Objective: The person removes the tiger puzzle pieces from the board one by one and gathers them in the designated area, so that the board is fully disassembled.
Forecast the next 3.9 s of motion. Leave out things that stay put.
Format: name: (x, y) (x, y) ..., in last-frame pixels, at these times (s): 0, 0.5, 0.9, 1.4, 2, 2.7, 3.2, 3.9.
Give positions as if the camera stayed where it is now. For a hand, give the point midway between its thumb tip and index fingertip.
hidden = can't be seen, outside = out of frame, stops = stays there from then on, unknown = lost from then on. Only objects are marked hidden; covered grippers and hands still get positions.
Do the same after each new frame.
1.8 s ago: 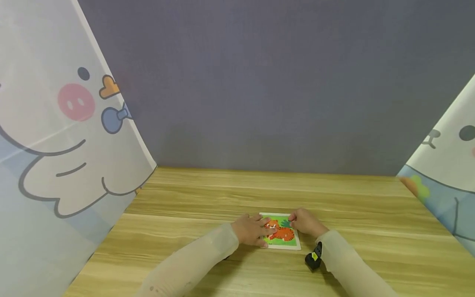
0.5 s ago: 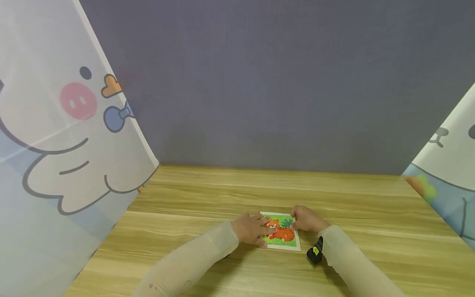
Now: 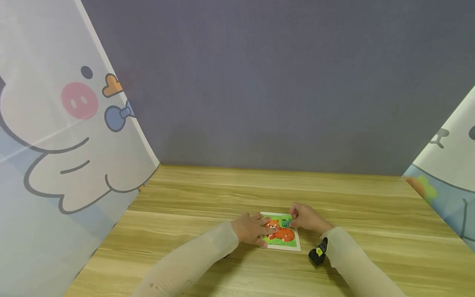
green leaf puzzle piece: (286, 220) (286, 220) (288, 216) (295, 213) (307, 214) (319, 210) (322, 207) (320, 203)
right hand: (292, 227) (291, 224) (292, 218) (298, 214) (311, 213) (325, 209) (328, 206) (327, 202)

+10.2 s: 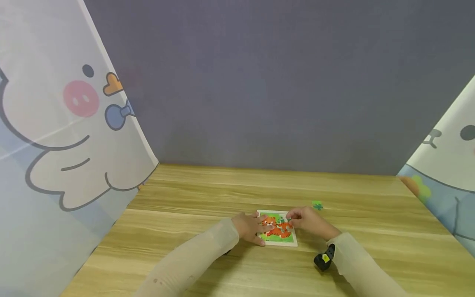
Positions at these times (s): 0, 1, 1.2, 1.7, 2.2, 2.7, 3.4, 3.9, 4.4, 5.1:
orange tiger-back puzzle piece: (286, 225) (301, 218) (305, 217) (314, 215) (322, 217) (322, 217) (321, 217) (322, 217) stops
right hand: (289, 228) (306, 218) (310, 216) (321, 213) (330, 215) (331, 215) (329, 215) (331, 214) (331, 220) (331, 219)

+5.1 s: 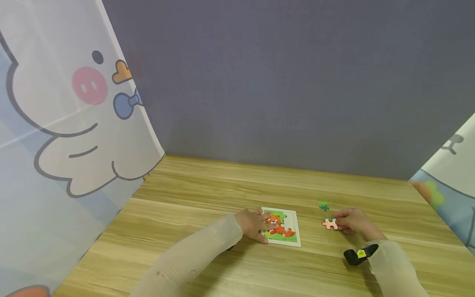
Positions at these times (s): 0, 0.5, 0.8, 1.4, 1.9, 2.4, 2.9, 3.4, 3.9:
right hand: (337, 222) (338, 224) (337, 223) (318, 228) (308, 233) (300, 238) (294, 239) stops

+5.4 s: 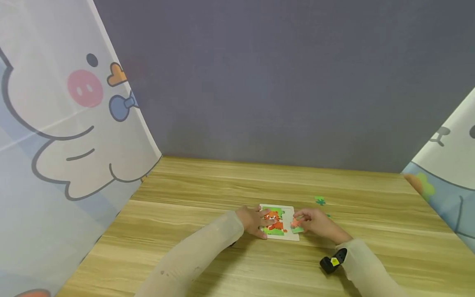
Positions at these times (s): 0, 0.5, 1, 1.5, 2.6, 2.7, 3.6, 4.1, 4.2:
orange and green corner puzzle piece: (297, 226) (304, 228) (314, 230) (322, 232) (333, 235) stops
right hand: (299, 226) (307, 227) (317, 230) (326, 230) (338, 233) (338, 233) stops

